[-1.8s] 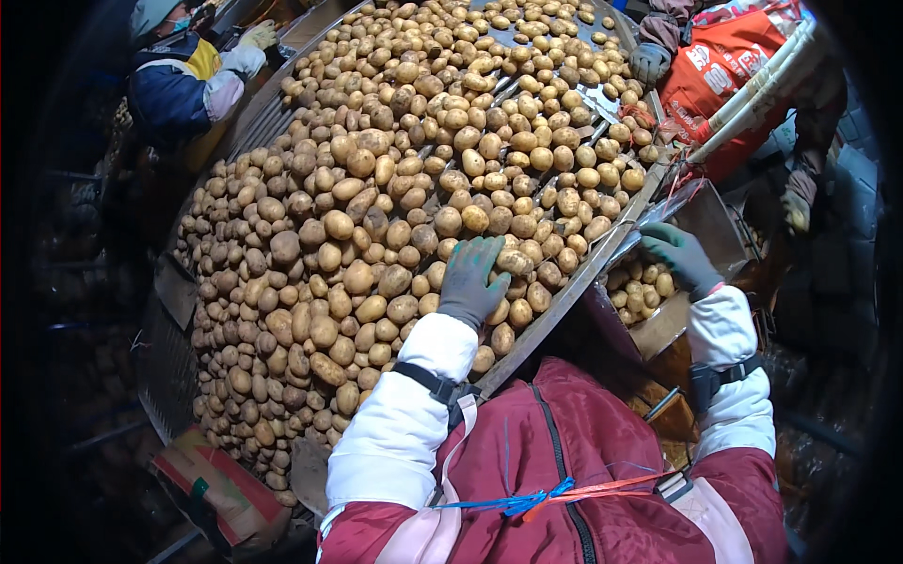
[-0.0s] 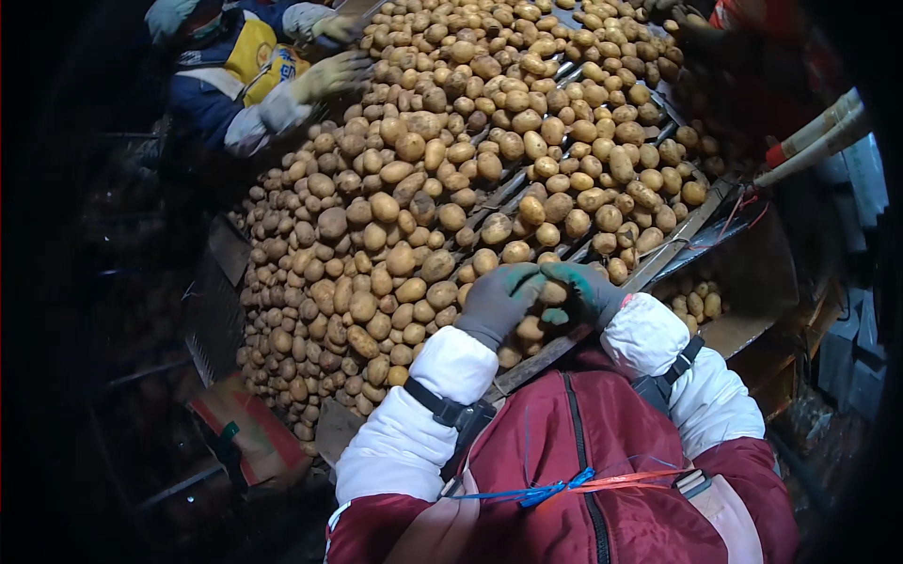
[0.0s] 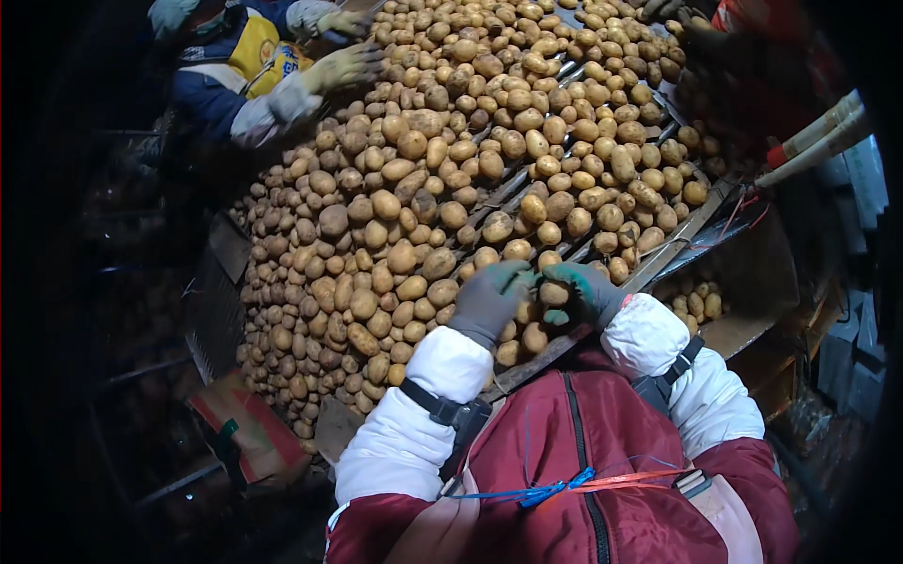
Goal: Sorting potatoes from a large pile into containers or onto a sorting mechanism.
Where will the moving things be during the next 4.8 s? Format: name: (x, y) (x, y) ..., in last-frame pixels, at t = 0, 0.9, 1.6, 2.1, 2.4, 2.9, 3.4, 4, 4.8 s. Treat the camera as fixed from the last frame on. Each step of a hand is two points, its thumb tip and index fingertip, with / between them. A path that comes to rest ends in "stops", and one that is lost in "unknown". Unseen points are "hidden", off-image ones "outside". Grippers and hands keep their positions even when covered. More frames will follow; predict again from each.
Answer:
oval yellow potato: (553, 293) (559, 301) (716, 342) (784, 406) hidden hidden hidden hidden hidden
round blemished potato: hidden (487, 249) (698, 308) hidden hidden hidden hidden hidden hidden
round yellow potato: hidden hidden hidden hidden hidden (545, 265) (550, 285) (563, 310) (731, 349)
round tan potato: hidden hidden hidden hidden hidden hidden (457, 216) (514, 251) hidden
left hand: (526, 277)/(520, 261) (476, 240)/(491, 223) (441, 266)/(439, 247) (418, 254)/(405, 226) (464, 262)/(455, 239) (433, 247)/(415, 222) (458, 233)/(445, 211) (517, 267)/(512, 225) (459, 304)/(454, 272)
right hand: (551, 264)/(537, 276) (541, 249)/(518, 274) (722, 303)/(712, 294) (811, 390)/(813, 386) (775, 318)/(764, 303) (574, 267)/(557, 270) (545, 255)/(525, 272) (552, 258)/(522, 273) (743, 311)/(728, 300)

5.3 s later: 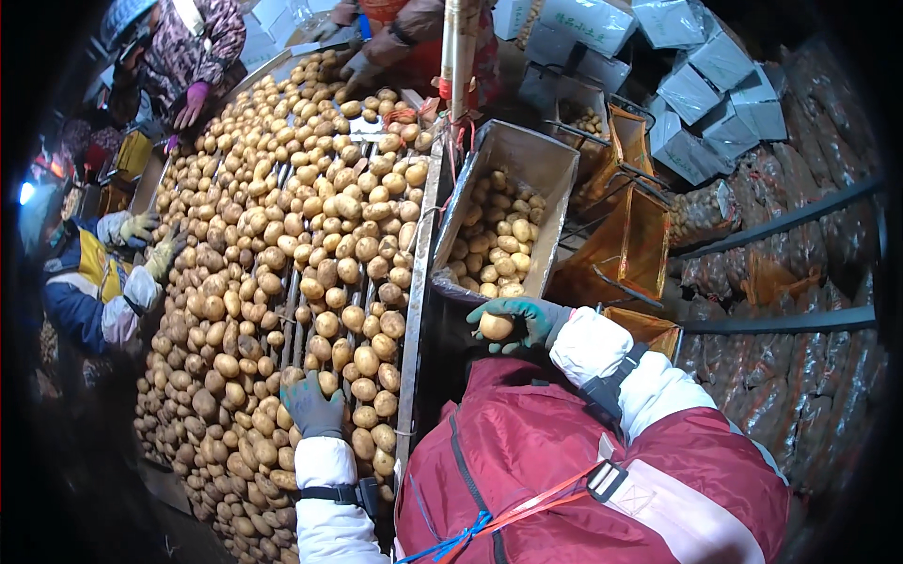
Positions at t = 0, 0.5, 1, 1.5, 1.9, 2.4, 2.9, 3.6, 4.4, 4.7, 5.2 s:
round yellow potato: (495, 324) (633, 273) hidden hidden hidden hidden hidden hidden hidden hidden hidden
smooth oval yellow potato: hidden hidden hidden (395, 370) (411, 368) (412, 339) (487, 303) (520, 269) (553, 244) (521, 243) hidden
oblong brown potato: hidden hidden hidden hidden hidden (375, 334) (457, 284) (500, 246) hidden hidden hidden
left hand: (338, 394)/(313, 371) (335, 392)/(308, 377) (342, 385)/(316, 369) (377, 388)/(342, 358) (310, 373)/(287, 362) (342, 330)/(351, 320) (345, 337)/(337, 325) (359, 345)/(335, 319) (365, 346)/(340, 320) (362, 345)/(338, 319) (325, 357)/(313, 339)
right hand: (495, 303)/(477, 315) (629, 265)/(617, 266) (542, 277)/(534, 290) (365, 358)/(365, 371) (380, 358)/(378, 371) (370, 300)/(359, 326) (463, 256)/(446, 288) (511, 225)/(497, 247) (541, 206)/(528, 224) (539, 195)/(527, 203) (503, 210)/(492, 230)

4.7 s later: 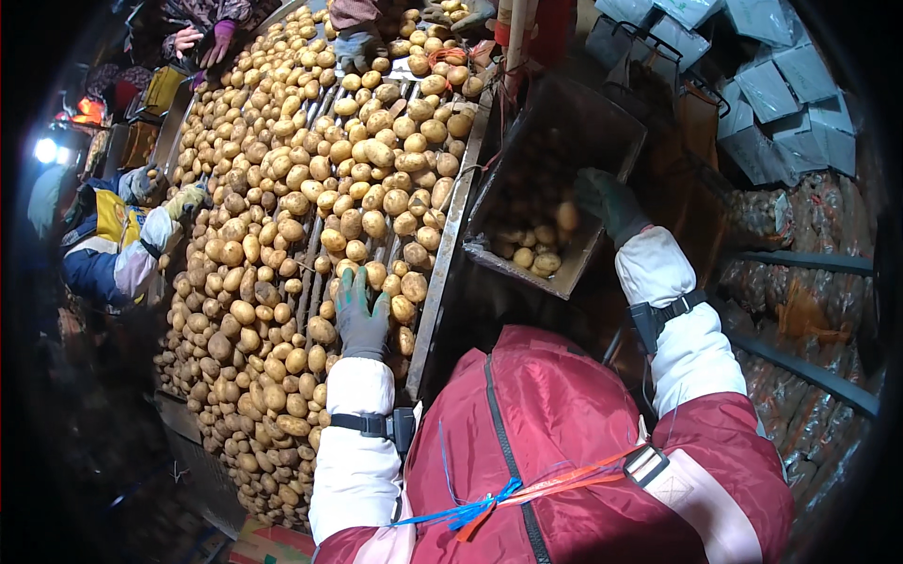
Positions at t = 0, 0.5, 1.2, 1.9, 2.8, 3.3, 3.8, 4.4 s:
oval golden potato: hidden hidden hidden hidden hidden (320, 372) (387, 329) hidden
medium tan potato: hidden hidden hidden hidden hidden (416, 195) (457, 236) hidden
left hand: (383, 299)/(361, 270) (342, 312)/(331, 292) (388, 408)/(346, 384) (342, 313)/(313, 298) (383, 300)/(358, 276) (300, 362)/(318, 356) (394, 339)/(375, 323) (308, 273)/(283, 260)
right hand: (596, 169)/(581, 173) (554, 180)/(538, 198) (421, 392)/(410, 394) (396, 245)/(403, 263) (472, 203)/(468, 204) (407, 207)/(405, 191) (442, 222)/(432, 235) (550, 157)/(531, 164)

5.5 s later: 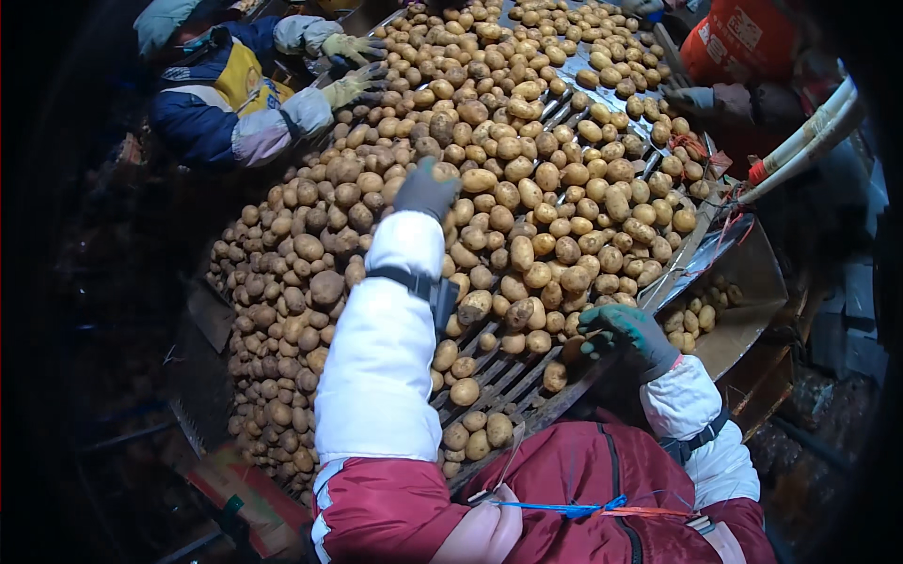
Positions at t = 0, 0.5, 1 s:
large dirt-speckled potato: hidden (587, 345) (598, 369)
small yellow potato: (443, 173) (406, 190) (417, 219)
left hand: (458, 183)/(434, 161) (406, 199)/(391, 179) (425, 227)/(413, 206)
right hand: (612, 312)/(589, 318) (592, 317)/(566, 329) (595, 333)/(573, 341)

